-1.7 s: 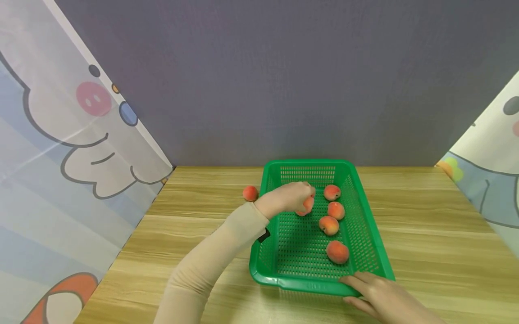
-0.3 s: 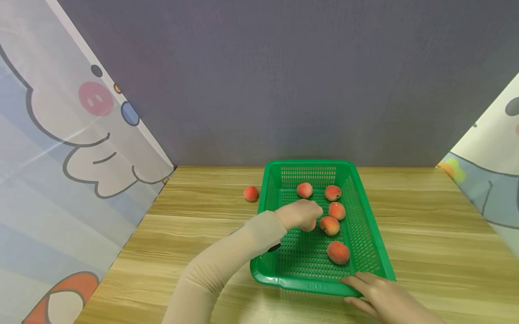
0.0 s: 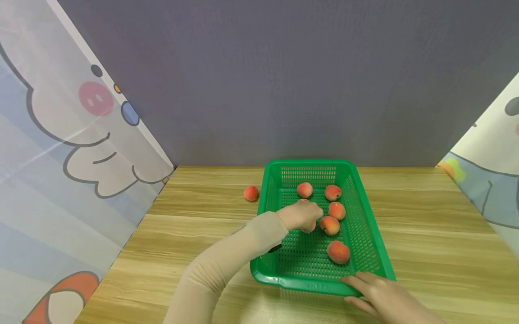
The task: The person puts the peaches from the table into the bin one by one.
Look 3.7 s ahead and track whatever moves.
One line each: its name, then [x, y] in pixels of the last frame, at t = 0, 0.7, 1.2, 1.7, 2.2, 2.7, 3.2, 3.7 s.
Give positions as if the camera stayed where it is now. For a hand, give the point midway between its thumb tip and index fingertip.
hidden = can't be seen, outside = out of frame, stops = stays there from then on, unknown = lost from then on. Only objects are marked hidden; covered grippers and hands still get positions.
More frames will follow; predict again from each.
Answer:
pale pink peach: [307, 224] [305, 227] [304, 227] [303, 228] [302, 228] [296, 228] stops
left hand: [311, 226] [310, 230] [310, 230] [309, 232] [310, 235] [314, 234] [316, 226] [314, 215]

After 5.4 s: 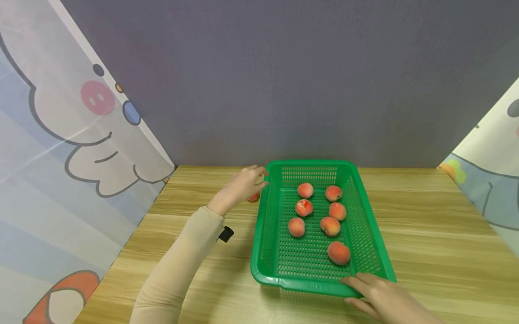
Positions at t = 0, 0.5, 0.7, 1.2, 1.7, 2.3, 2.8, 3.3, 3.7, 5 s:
left hand: [267, 181] [258, 180] [256, 182] [255, 186] [255, 191] [255, 194] [255, 196] [254, 196] [253, 195] [249, 191]

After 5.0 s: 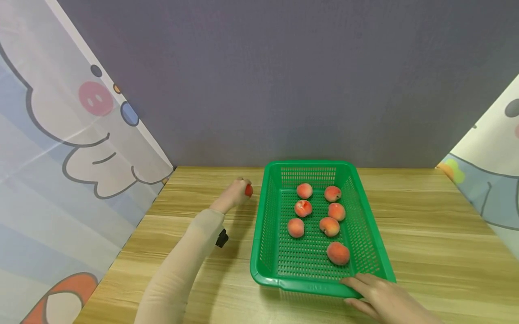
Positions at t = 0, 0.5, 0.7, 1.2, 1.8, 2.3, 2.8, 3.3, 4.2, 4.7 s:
red peach: [247, 191] [248, 187] [249, 186] [256, 181] [271, 181] [292, 186] [308, 197] [315, 212] [317, 230] [316, 241]
left hand: [248, 192] [250, 189] [250, 187] [258, 183] [274, 185] [296, 191] [312, 204] [319, 219] [317, 237] [319, 246]

